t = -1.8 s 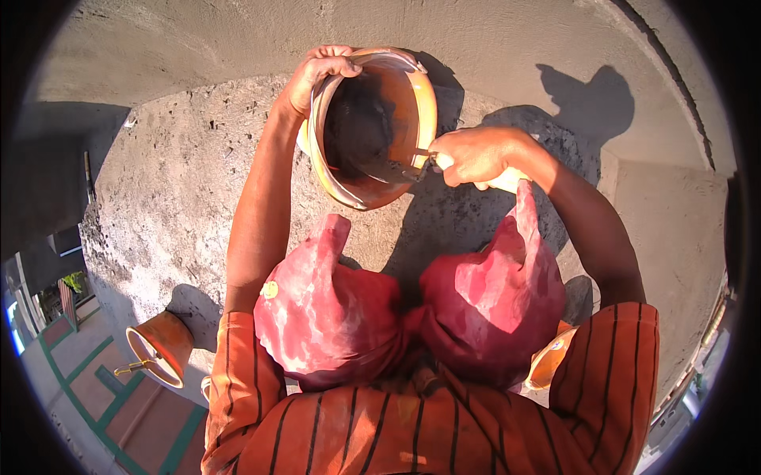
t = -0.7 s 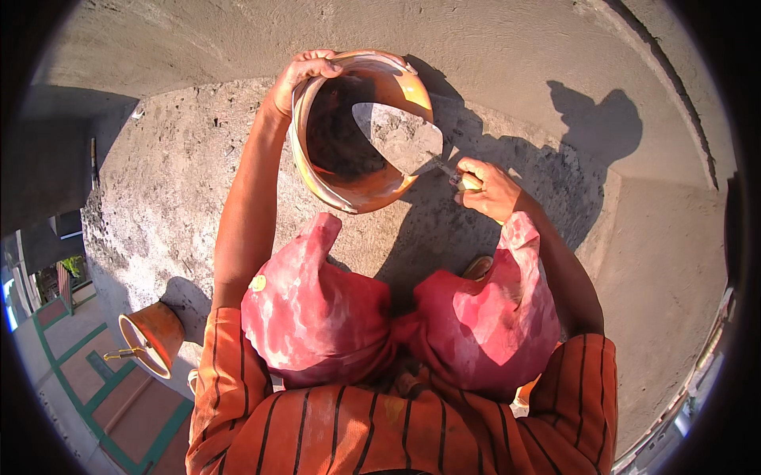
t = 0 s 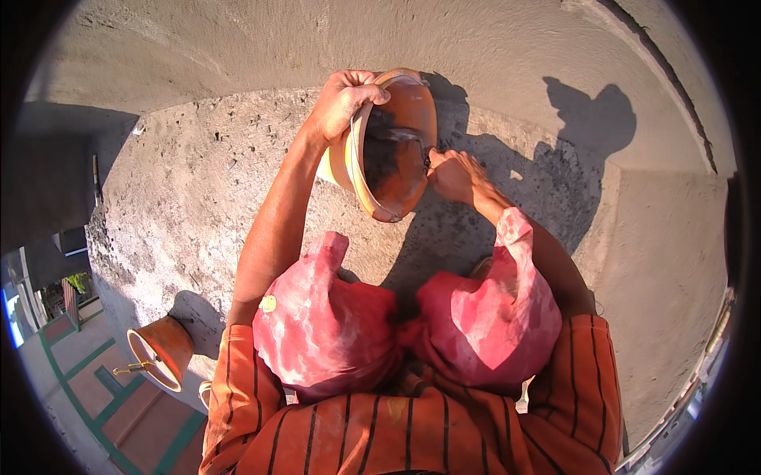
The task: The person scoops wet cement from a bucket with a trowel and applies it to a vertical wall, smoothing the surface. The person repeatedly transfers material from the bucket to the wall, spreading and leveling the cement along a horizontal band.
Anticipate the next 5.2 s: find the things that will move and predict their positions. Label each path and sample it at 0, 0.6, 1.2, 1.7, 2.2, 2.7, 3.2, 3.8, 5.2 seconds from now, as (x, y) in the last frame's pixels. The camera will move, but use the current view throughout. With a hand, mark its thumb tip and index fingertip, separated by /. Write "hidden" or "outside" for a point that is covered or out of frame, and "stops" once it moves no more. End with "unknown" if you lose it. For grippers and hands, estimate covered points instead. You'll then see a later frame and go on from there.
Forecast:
orange cement bucket: (380, 145) (354, 135) (357, 135) (358, 136) (344, 125) (330, 122) (330, 124) (350, 138) (336, 132)
steel trowel with wooden handle: (410, 138) (412, 113) outside outside outside (414, 83) outside (395, 129) outside
left hand: (385, 95)/(365, 101) (312, 84)/(300, 91) (328, 83)/(318, 83) (329, 84)/(315, 88) (279, 102)/(275, 108) (270, 103)/(265, 108) (267, 105)/(264, 108) (308, 109)/(294, 121) (294, 106)/(279, 117)
right hand: (434, 170)/(439, 159) (446, 142)/(454, 132) (495, 51)/(485, 19) outside (540, 5)/outside (431, 142)/(439, 135) (546, 32)/(520, 38) (436, 177)/(440, 170) outside

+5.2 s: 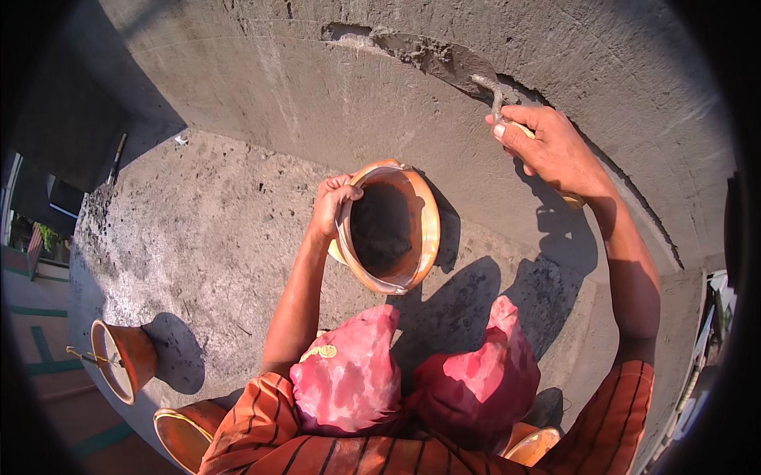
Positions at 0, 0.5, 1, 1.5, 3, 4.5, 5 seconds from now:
orange cement bucket: (386, 227) (380, 224) (368, 222) (352, 211) (370, 219) (350, 218) (376, 228)
steel trowel with wooden handle: (473, 75) (499, 65) (460, 87) (514, 158) (437, 84) (514, 171) (404, 239)
left hand: (359, 193)/(345, 198) (345, 189)/(339, 192) (320, 191)/(315, 194) (300, 184)/(298, 185) (344, 194)/(329, 203) (301, 196)/(296, 198) (354, 205)/(343, 212)
right hand: (500, 130)/(505, 138) (515, 137)/(513, 129) (476, 128)/(468, 138) (500, 217)/(496, 203) (453, 147)/(471, 135) (477, 212)/(484, 206) (418, 264)/(426, 266)

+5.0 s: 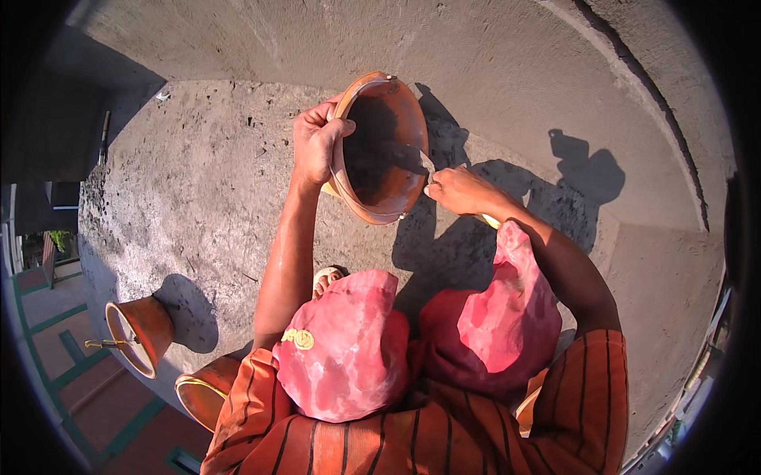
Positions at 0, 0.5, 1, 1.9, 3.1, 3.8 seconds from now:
orange cement bucket: (376, 148) (370, 142) (347, 137) (339, 139) (347, 140) (376, 149)
steel trowel with wooden handle: (414, 160) (400, 123) outside outside outside (414, 165)
left hand: (347, 125)/(334, 134) (331, 120)/(320, 129) (301, 117)/(308, 100) (283, 126)/(279, 131) (293, 127)/(290, 127) (376, 138)/(365, 144)
right hand: (432, 189)/(442, 190) (436, 157)/(443, 148) (479, 36)/(500, 32) (380, 28)/(401, 27) (541, 44)/(544, 56) (427, 198)/(433, 197)

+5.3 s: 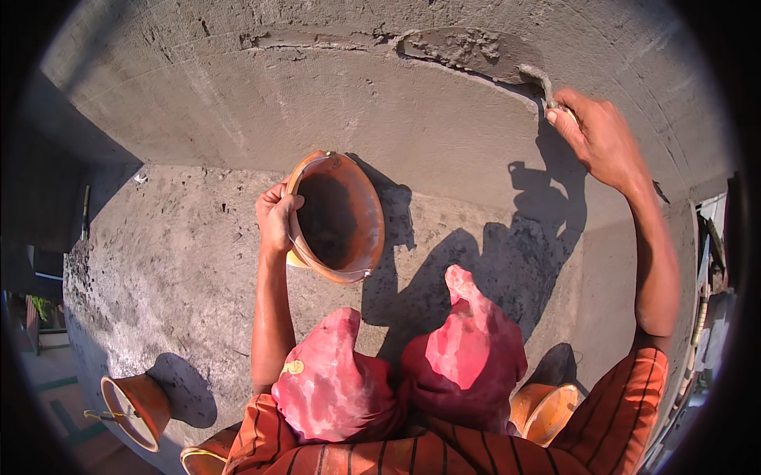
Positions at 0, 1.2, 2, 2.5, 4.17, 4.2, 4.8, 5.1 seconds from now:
orange cement bucket: (334, 217) (324, 216) (301, 233) (311, 234) (409, 235) (408, 235) (404, 236) (398, 226)
steel trowel with wooden handle: (505, 64) (471, 130) (300, 79) (487, 122) (496, 203) (506, 179) (526, 115) (534, 137)
left hand: (296, 199)/(289, 207) (274, 203)/(267, 210) (251, 233)/(248, 236) (259, 235)/(255, 239) (384, 196)/(371, 198) (385, 197)/(372, 199) (376, 200)/(365, 202) (366, 186)/(355, 188)
right hand: (550, 111)/(562, 116) (475, 180)/(468, 194) (298, 137)/(309, 128) (469, 163)/(466, 167) (522, 226)/(529, 214) (530, 217)/(538, 205) (543, 157)/(556, 170) (545, 183)/(554, 196)

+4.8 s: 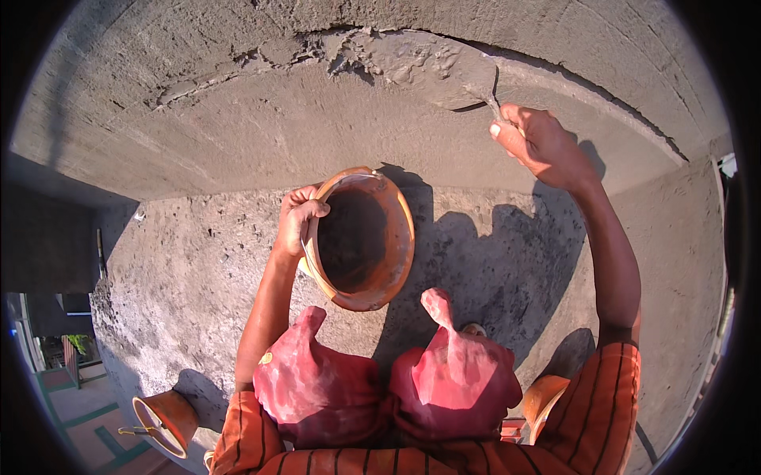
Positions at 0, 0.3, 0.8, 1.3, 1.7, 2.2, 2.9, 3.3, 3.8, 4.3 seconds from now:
orange cement bucket: (358, 239) (351, 229) (358, 234) (353, 236) (352, 228) (326, 230) (262, 223) (269, 225) (318, 235) (374, 253)
steel trowel with wooden handle: (464, 78) (485, 102) (450, 185) (468, 12) (398, 229) (440, 86) (298, 197) (238, 106) (513, 98) (411, 243)
left hand: (324, 207)/(311, 212) (312, 195)/(301, 200) (344, 189)/(328, 199) (333, 192)/(318, 201) (311, 192)/(304, 197) (261, 217)/(261, 217) (209, 232)/(210, 236) (223, 236)/(218, 241) (258, 225)/(252, 230) (343, 224)/(328, 232)
right hand: (494, 125)/(519, 136) (507, 156)/(524, 169) (476, 220)/(495, 210) (530, 55)/(569, 63) (427, 261)/(443, 248) (417, 142)/(423, 143) (323, 214)/(333, 201) (266, 153)/(282, 140) (474, 180)/(481, 166) (449, 269)/(450, 252)

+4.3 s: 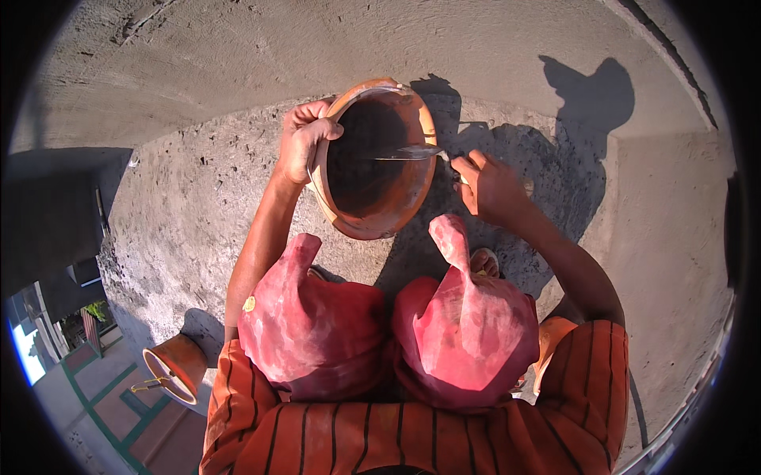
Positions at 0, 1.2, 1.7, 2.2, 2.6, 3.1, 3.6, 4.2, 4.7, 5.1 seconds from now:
orange cement bucket: (373, 159) (376, 147) (393, 158) (387, 182) (351, 159) (347, 142) (366, 149) (375, 148) (367, 131) (369, 135)
steel trowel with wooden handle: (419, 152) (403, 130) (407, 149) (416, 180) (345, 208) (380, 177) (391, 193) (408, 132) (429, 116) (530, 14)
left hand: (337, 127)/(319, 136) (330, 117)/(318, 123) (365, 127)/(347, 131) (382, 158)/(360, 150) (299, 123)/(295, 129) (286, 101)/(288, 106) (332, 113)/(314, 122) (364, 109)/(347, 120) (320, 91)/(310, 101) (328, 94)/(314, 104)
right hand: (462, 184)/(463, 164) (433, 170)/(435, 146) (434, 189)/(433, 179) (429, 203)/(436, 201) (348, 231)/(357, 234) (411, 169)/(402, 192) (429, 198)/(427, 209) (433, 174)/(436, 156) (466, 148)/(471, 131) (575, 75)/(587, 54)

